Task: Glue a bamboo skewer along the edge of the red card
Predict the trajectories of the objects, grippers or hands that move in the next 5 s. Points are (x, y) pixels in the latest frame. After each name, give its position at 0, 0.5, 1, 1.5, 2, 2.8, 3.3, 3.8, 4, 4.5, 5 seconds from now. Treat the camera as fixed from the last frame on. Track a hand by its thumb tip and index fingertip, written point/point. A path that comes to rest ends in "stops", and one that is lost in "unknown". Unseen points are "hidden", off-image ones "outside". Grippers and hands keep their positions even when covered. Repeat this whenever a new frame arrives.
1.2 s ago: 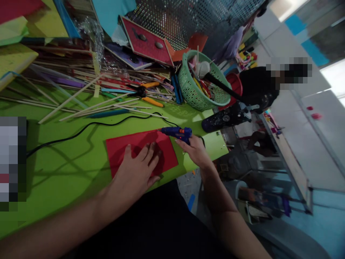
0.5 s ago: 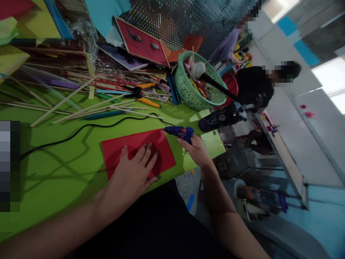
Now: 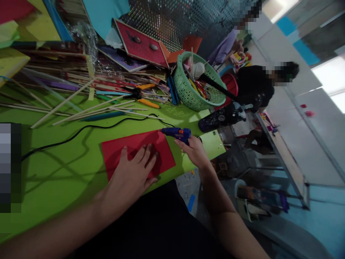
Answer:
blue hot glue gun: (180, 134) (183, 133) (192, 128) (188, 114) (184, 114) stops
bamboo skewer: (146, 116) (146, 116) (146, 116) (146, 116) (166, 122) (130, 134) (130, 139) (128, 140) (127, 139) stops
right hand: (176, 139)/(175, 140) (179, 138)/(180, 143) (189, 133)/(186, 137) (184, 114)/(185, 118) (180, 120)/(179, 120) (150, 131)/(146, 132) (149, 135)/(145, 137) (148, 135)/(143, 138) (147, 135)/(142, 137) stops

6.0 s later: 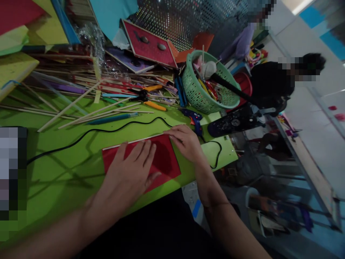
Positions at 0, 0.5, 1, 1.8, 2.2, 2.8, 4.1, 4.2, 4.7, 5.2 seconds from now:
bamboo skewer: (135, 142) (139, 140) (140, 140) (140, 140) (144, 138) (137, 142) stops
left hand: (157, 167)/(156, 148) (147, 157)/(146, 140) (147, 157)/(146, 142) (146, 158)/(145, 143) (145, 152)/(145, 138) (114, 142)/(112, 143) (113, 143)/(111, 147) (111, 141)/(109, 145) (91, 111)/(90, 109) (93, 121)/(95, 119)
right hand: (171, 135)/(162, 134) (169, 137)/(160, 135) (169, 138)/(159, 135) (169, 138)/(159, 136) (172, 135)/(163, 130) (167, 140)/(156, 138) (174, 136)/(167, 127) (175, 136)/(168, 127) (173, 138)/(166, 131) (165, 145)/(157, 140)

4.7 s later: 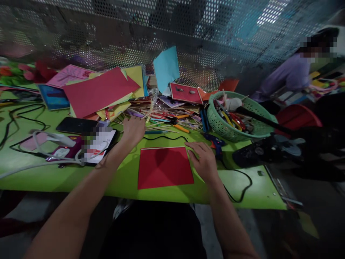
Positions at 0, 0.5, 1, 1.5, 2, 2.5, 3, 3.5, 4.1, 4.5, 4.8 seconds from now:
red card: (165, 167) (165, 167) (164, 166) (166, 163) (165, 163) (165, 163) (168, 167) (172, 176) stops
bamboo skewer: (163, 147) (163, 147) (163, 147) (163, 147) (163, 147) (163, 145) (160, 149) (158, 166) stops
bamboo skewer: hidden (148, 119) (136, 169) (146, 173) (136, 173) (130, 170) (124, 167) (117, 164) stops
short bamboo stick: hidden hidden hidden hidden hidden hidden (166, 127) (179, 129) (179, 148) (179, 148) (192, 145)
left hand: (144, 126)/(144, 124) (145, 129)/(145, 129) (136, 170)/(140, 168) (146, 175)/(149, 170) (139, 170)/(141, 164) (141, 157)/(145, 148) (144, 152)/(143, 154) (149, 182)/(144, 185) (159, 163)/(162, 159) (164, 154)/(166, 151) (168, 150)/(169, 146)
right hand: (189, 150)/(184, 144) (182, 155)/(177, 149) (179, 187)/(173, 172) (180, 181)/(175, 167) (180, 180)/(175, 168) (182, 172)/(176, 164) (171, 129)/(170, 130) (185, 134)/(183, 135) (189, 152)/(186, 153) (188, 151)/(186, 151) (203, 147)/(200, 146)

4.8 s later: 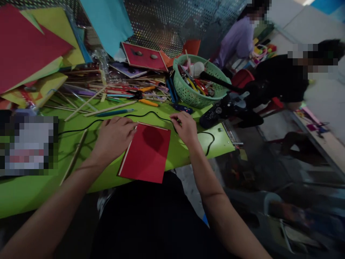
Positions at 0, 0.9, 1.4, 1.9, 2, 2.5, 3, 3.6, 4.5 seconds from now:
bamboo skewer: (128, 150) (123, 155) (123, 155) (123, 155) (123, 155) (123, 155) (122, 158) (125, 158) (125, 158)
bamboo skewer: (74, 156) (74, 154) (88, 148) (102, 142) (108, 146) (159, 141) (146, 149) (149, 129) (147, 127)
left hand: (135, 129)/(137, 126) (70, 165)/(71, 150) unknown
right hand: (172, 119)/(169, 119) (171, 119)/(171, 122) (242, 139)/(216, 143) (122, 144)/(114, 142) (120, 145)/(114, 144) (174, 145)/(172, 147) (163, 147)/(162, 151) (164, 129)/(163, 131) (161, 127)/(156, 126)

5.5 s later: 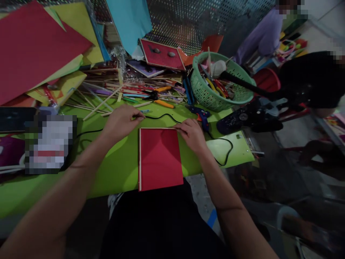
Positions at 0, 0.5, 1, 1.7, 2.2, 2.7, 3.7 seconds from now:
bamboo skewer: (163, 129) (162, 128) (163, 128) (161, 127) (161, 126) (166, 124) (175, 109)
left hand: (143, 117)/(143, 119) (145, 126)/(144, 128) (145, 126)/(144, 129) (143, 127)/(143, 129) (143, 125)/(144, 127) (153, 121)/(156, 116) (153, 113)/(153, 115)
right hand: (178, 128)/(172, 128) (177, 128)/(171, 128) (178, 127)/(176, 127) (176, 127)/(175, 128) (177, 127)/(177, 127) (177, 124)/(177, 124) (184, 115)/(181, 112)

